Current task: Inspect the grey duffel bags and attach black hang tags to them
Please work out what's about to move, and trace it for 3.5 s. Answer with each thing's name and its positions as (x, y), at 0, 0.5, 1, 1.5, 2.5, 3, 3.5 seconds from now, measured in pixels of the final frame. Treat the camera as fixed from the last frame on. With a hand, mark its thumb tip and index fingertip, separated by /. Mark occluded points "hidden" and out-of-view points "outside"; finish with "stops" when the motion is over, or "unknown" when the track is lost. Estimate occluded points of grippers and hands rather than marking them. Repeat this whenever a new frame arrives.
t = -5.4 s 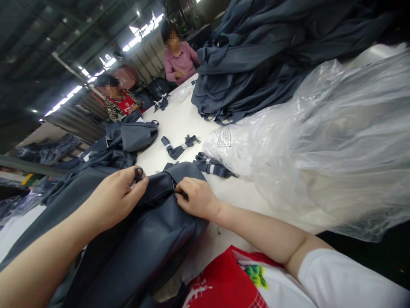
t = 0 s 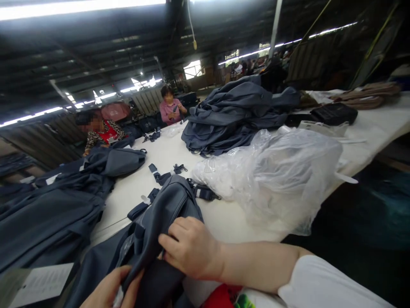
grey duffel bag: (144, 252) (172, 224) (138, 286) outside (157, 260) (149, 299) (148, 301)
crumpled white paper scrap: (117, 282) (121, 265) (126, 245) (121, 240) (112, 231) (115, 229) (102, 226)
right hand: (161, 254)/(167, 244) (160, 251)/(165, 250) (148, 228)/(141, 220) outside (181, 179)/(178, 175) (178, 178)/(181, 179) (176, 184)/(178, 183)

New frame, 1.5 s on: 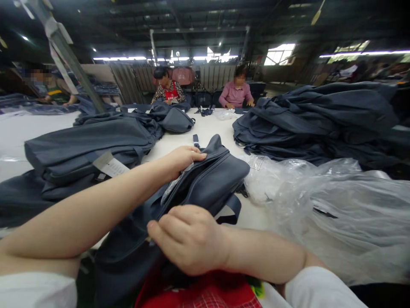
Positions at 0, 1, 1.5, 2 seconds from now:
grey duffel bag: (167, 210) (191, 202) (177, 221) (176, 222)
crumpled white paper scrap: (185, 171) (180, 162) (182, 162) (173, 155)
left hand: (210, 158)/(202, 159) (201, 160)/(198, 159) (201, 163)/(201, 161) (189, 156)/(192, 155)
right hand: (155, 234)/(158, 229) (228, 158)/(226, 154) (225, 156)/(226, 158) (223, 159)/(224, 160)

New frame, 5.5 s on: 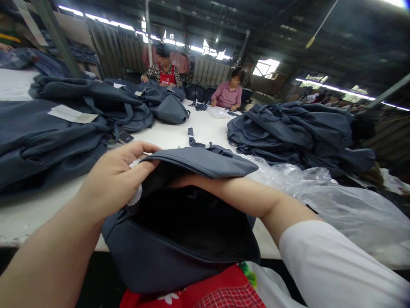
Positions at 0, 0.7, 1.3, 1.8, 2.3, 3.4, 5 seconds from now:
grey duffel bag: (186, 218) (169, 212) (171, 216) (172, 219) (163, 220) (185, 209) (182, 208)
grey shoulder strap with buckle: hidden (197, 222) (175, 213) (158, 206) (165, 237) hidden hidden
crumpled white paper scrap: (135, 190) (123, 184) (35, 234) (129, 263) (137, 285) (76, 245) (109, 224)
left hand: (161, 162)/(163, 154) (147, 159)/(147, 154) (71, 209)/(84, 219) (151, 252)/(147, 239) (152, 265)/(155, 282) (88, 228)/(99, 227) (118, 217)/(121, 216)

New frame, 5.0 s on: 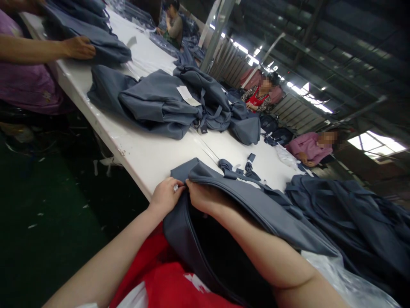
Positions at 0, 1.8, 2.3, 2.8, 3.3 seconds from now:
grey duffel bag: (240, 231) (220, 215) (252, 214) (247, 203) (255, 212)
crumpled white paper scrap: (176, 187) (209, 166) hidden hidden hidden
left hand: (184, 188)/(184, 189) (219, 174)/(217, 165) (273, 163)/(250, 154) (278, 215)/(313, 221) (382, 204)/(350, 195)
right hand: (191, 187)/(189, 188) (301, 265)/(296, 268) unknown

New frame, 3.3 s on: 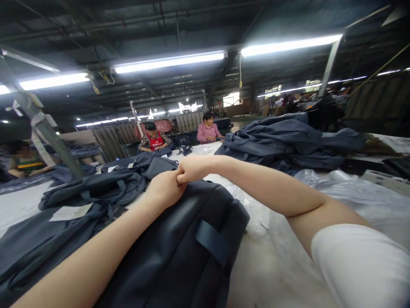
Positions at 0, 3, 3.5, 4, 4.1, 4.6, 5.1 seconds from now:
grey duffel bag: (179, 244) (134, 260) stops
bunch of black and white hang tags: hidden hidden hidden (250, 251) (225, 256) (211, 265) (213, 262)

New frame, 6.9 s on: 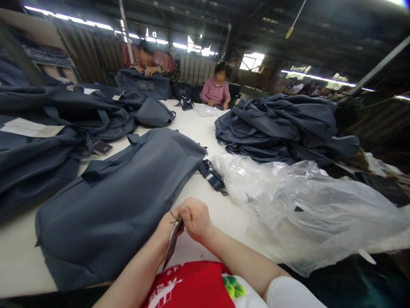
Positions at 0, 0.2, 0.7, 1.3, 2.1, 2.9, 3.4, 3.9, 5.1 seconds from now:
grey duffel bag: (122, 201) (122, 201) (122, 201) (142, 187) (161, 199) (156, 203) (153, 205) (154, 205) (150, 210)
bunch of black and white hang tags: (172, 242) (151, 260) (107, 301) (94, 292) (108, 271) (117, 227) (108, 233) (95, 226) (111, 222)
left hand: (189, 205)/(186, 219) (173, 213)/(172, 221) (131, 255)/(135, 273) (95, 250)/(105, 263) (92, 216)/(108, 221) (103, 191)/(114, 187) (104, 188)/(111, 197) (84, 187)/(102, 193) (94, 189)/(109, 194)
right hand: (181, 207)/(183, 219) (194, 184)/(195, 205) (109, 228)/(129, 226) (64, 180)/(80, 174) (130, 176)/(126, 182) (107, 188)/(104, 169) (108, 170)/(114, 176) (120, 162)/(117, 169) (116, 178)/(128, 185)

